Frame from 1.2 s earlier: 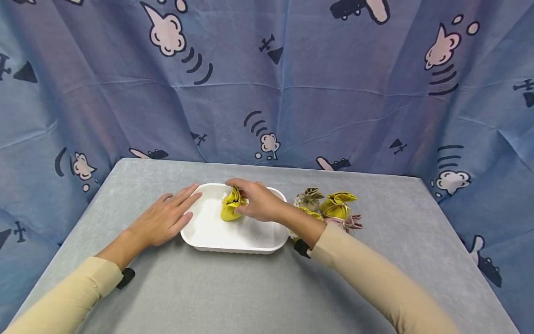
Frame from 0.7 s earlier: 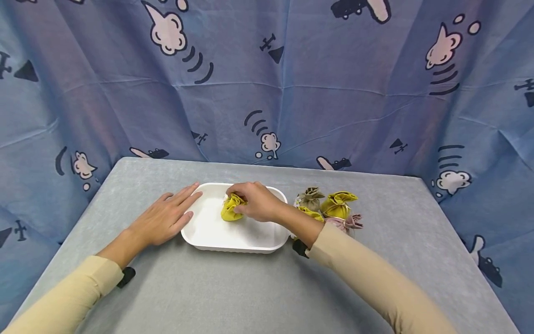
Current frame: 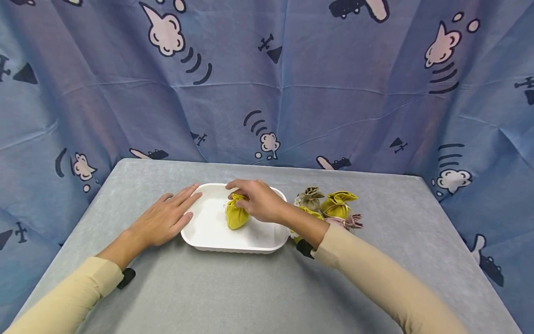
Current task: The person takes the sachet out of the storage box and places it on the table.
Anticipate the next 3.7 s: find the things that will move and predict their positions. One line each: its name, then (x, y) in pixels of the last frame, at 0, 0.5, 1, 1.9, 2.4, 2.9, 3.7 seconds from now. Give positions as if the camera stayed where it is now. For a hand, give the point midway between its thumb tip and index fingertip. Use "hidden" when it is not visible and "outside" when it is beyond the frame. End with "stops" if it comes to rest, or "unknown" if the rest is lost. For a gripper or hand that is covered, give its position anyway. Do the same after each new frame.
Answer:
yellow drawstring sachet: (237, 214) (238, 211) (260, 207) (310, 196) (343, 192) (377, 196) (372, 215)
right hand: (239, 197) (241, 192) (265, 186) (325, 179) (362, 174) (394, 178) (383, 201)

